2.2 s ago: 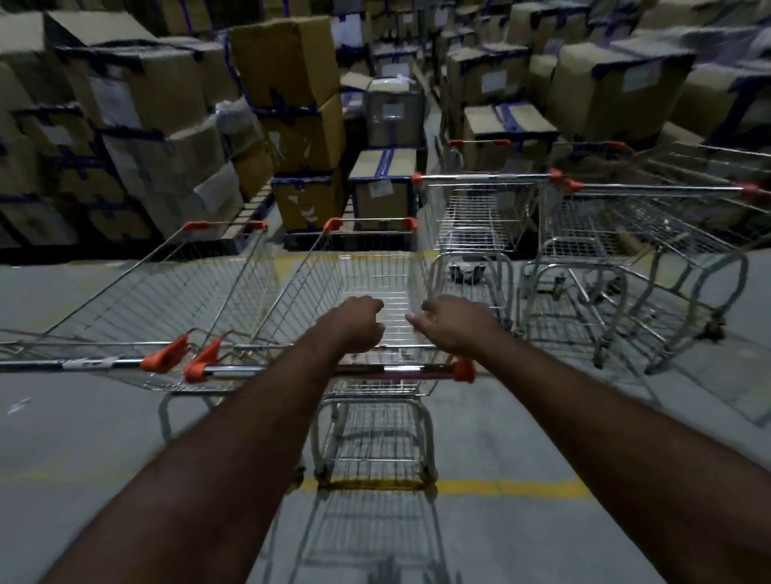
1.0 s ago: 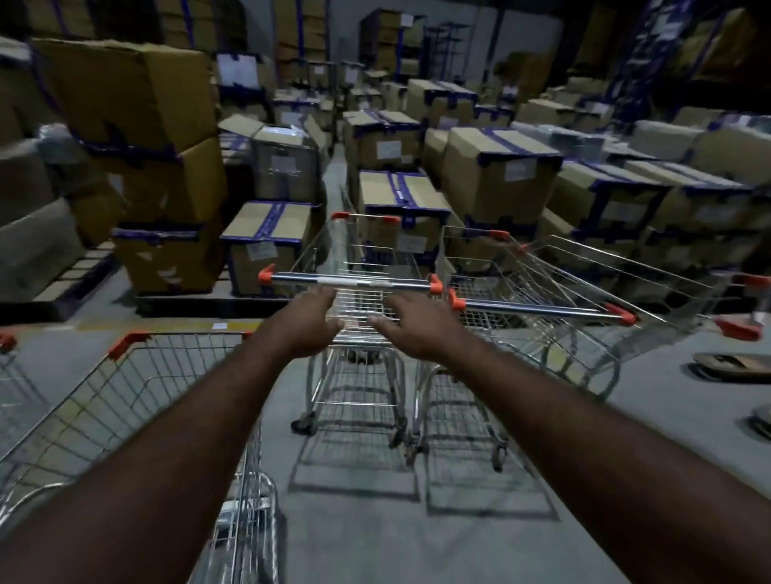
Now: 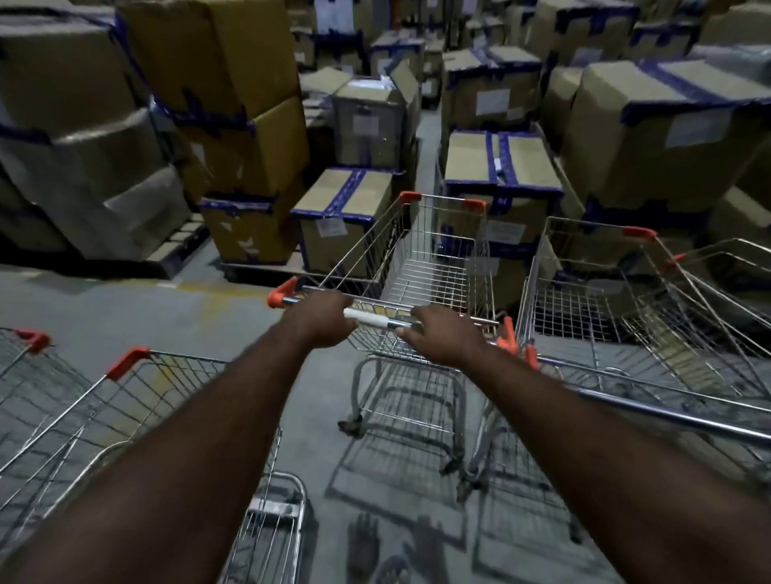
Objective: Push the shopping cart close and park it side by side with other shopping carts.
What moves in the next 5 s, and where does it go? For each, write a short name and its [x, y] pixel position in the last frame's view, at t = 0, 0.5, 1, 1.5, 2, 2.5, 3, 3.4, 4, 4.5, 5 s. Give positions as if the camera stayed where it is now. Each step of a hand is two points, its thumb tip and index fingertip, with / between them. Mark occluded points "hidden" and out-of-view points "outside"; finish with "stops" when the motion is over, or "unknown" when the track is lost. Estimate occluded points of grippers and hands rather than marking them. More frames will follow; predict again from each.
wire shopping cart with white handle label and two orange front corners: [416, 271] [416, 272] [407, 296] [383, 325] [379, 346] [386, 371] [398, 390] [389, 417] [360, 488] [378, 545] outside
left hand: [357, 321]/[349, 317] [364, 333]/[345, 325] [353, 377]/[324, 371] [334, 451]/[296, 450] [344, 523]/[306, 514] outside outside outside outside outside outside
right hand: [396, 328]/[412, 321] [395, 336]/[425, 338] [399, 387]/[432, 385] [392, 465]/[426, 446] [411, 523]/[450, 500] outside/[455, 579] outside outside outside outside unknown

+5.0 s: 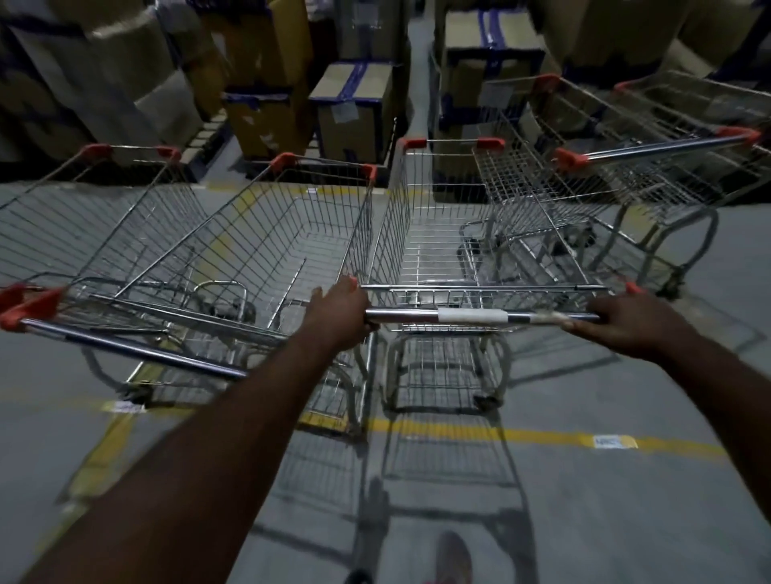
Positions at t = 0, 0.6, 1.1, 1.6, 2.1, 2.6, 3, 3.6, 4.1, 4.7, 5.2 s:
wire shopping cart with plain chrome handle and orange corners: [279, 253] [279, 253] [280, 249] [283, 242] [271, 234] [272, 232] [273, 232] [265, 232] stops
wire shopping cart with white handle label and two orange front corners: [458, 235] [470, 244] [453, 242] [453, 244] [449, 248] [449, 246] [448, 245] [453, 233] [457, 233] [465, 243] [463, 242]
left hand: [376, 326]/[364, 305] [324, 358]/[306, 324] [305, 329]/[292, 330] [323, 301]/[299, 333] [325, 279]/[300, 308] [325, 277]/[307, 308] [325, 273]/[310, 306] [386, 316]/[377, 291] [358, 314]/[369, 294] [352, 315]/[363, 299] [347, 315]/[360, 295]
right hand: [564, 324]/[601, 332] [412, 326]/[437, 321] [389, 325]/[427, 325] [406, 328]/[442, 328] [410, 342]/[456, 344] [412, 342]/[450, 338] [416, 342]/[464, 342] [405, 322]/[451, 327] [575, 297]/[584, 318] [567, 314]/[584, 334] [561, 317]/[573, 336]

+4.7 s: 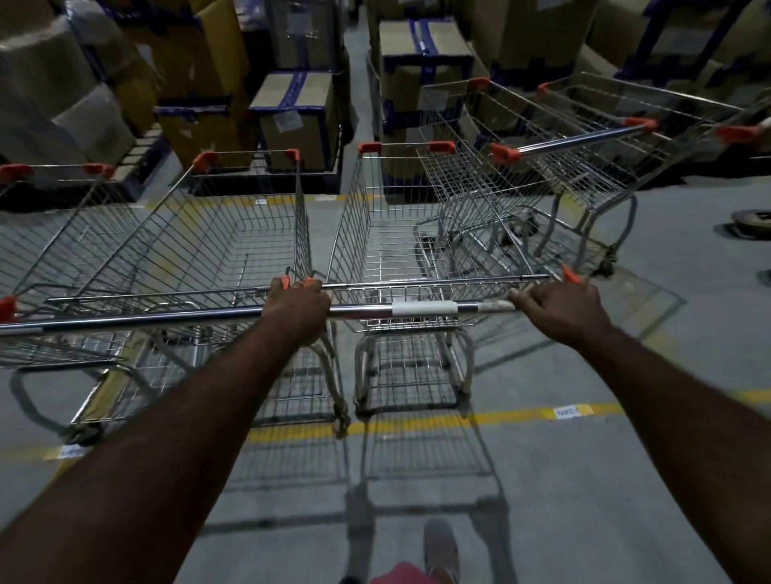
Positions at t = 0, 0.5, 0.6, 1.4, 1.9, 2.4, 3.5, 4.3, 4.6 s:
wire shopping cart with white handle label and two orange front corners: [416, 235] [416, 235] [417, 235] [415, 239] [416, 236] [417, 237] [416, 236] [386, 235] [386, 235]
left hand: [313, 315]/[322, 299] [308, 316]/[320, 296] [309, 317]/[320, 296] [303, 319]/[318, 298] [301, 324]/[319, 300] [304, 329]/[331, 282] [325, 325]/[321, 315] [606, 219]/[588, 212] [631, 180]/[613, 174]
right hand: [513, 292]/[530, 309] [508, 295]/[522, 312] [507, 295]/[520, 316] [507, 299]/[522, 318] [499, 313]/[526, 314] [495, 312]/[525, 319] [456, 315]/[472, 319] [629, 203]/[627, 195] [668, 167]/[666, 160]

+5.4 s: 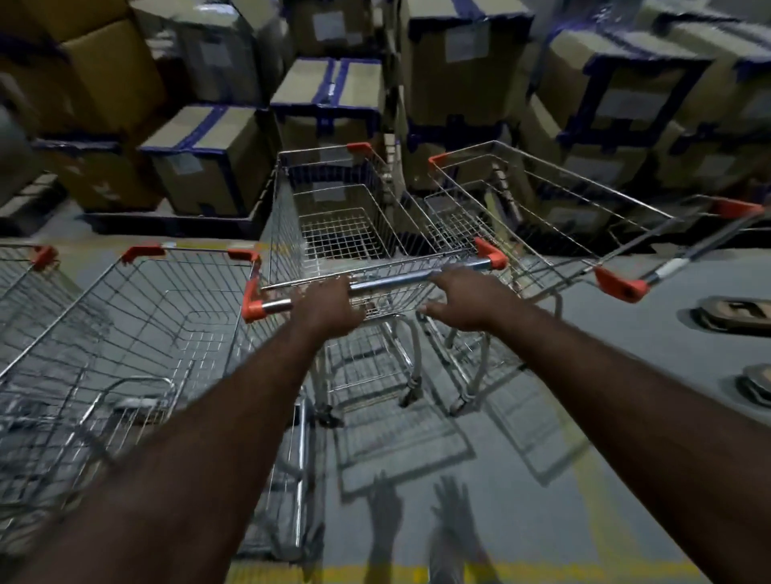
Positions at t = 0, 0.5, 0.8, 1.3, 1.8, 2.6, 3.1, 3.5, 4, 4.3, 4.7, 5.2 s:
wire shopping cart with chrome handle and one orange front corner: [349, 229] [359, 233] [367, 241] [408, 264] [446, 306] [482, 362] [461, 384] [420, 384] [400, 384] [397, 384] [396, 387] [387, 394]
left hand: [366, 314]/[350, 294] [414, 284]/[392, 293] [415, 297]/[392, 308] [445, 350]/[415, 351] [466, 449]/[429, 441] [365, 580]/[369, 575] outside outside outside outside outside outside
right hand: [419, 306]/[425, 274] [453, 278]/[465, 269] [456, 292]/[475, 287] [493, 354]/[519, 344] [525, 458]/[563, 448] outside outside outside outside outside outside outside

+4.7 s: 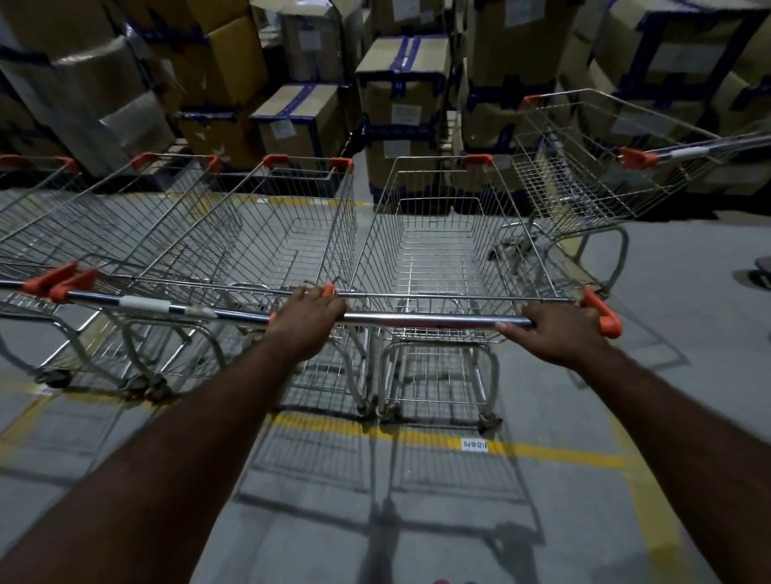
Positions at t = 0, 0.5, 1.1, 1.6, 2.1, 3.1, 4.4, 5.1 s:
wire shopping cart with chrome handle and one orange front corner: [446, 244] [439, 249] [444, 251] [441, 251] [441, 250] [415, 246] stops
wire shopping cart with white handle label and one orange front corner: [608, 153] [608, 153] [608, 153] [608, 153] [608, 153] [608, 153] [612, 149] [601, 170]
left hand: [325, 316]/[345, 304] [320, 326]/[339, 311] [314, 329]/[337, 305] [319, 333]/[329, 320] [321, 337]/[328, 318] [580, 270]/[566, 268] [674, 168]/[667, 156] [647, 180]/[619, 181]
right hand: [497, 325]/[527, 331] [495, 333]/[526, 339] [495, 337]/[529, 345] [507, 337]/[531, 333] [519, 342]/[541, 344] [580, 285]/[582, 277] [697, 161]/[699, 146] [731, 181]/[737, 185]

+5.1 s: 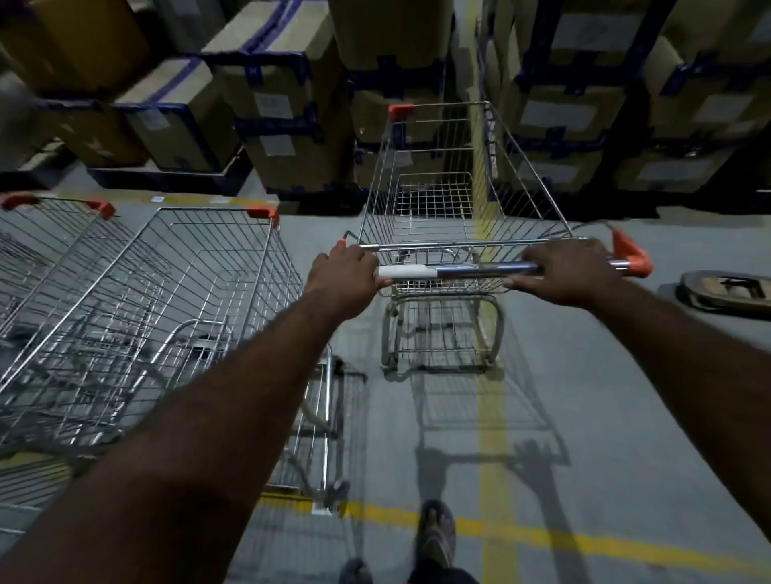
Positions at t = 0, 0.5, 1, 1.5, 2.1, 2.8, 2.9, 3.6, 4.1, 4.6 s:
wire shopping cart with white handle label and one orange front corner: [452, 199] [432, 233] [397, 296] [385, 367] [400, 489] [396, 529] [397, 530] [380, 511] [371, 519] [366, 509]
left hand: [388, 275]/[368, 267] [353, 321]/[336, 307] [311, 412]/[296, 391] [284, 512]/[283, 471] outside outside outside outside outside outside
right hand: [502, 279]/[528, 274] [490, 330]/[527, 325] [460, 431]/[515, 419] [461, 570]/[521, 526] outside outside outside outside outside outside

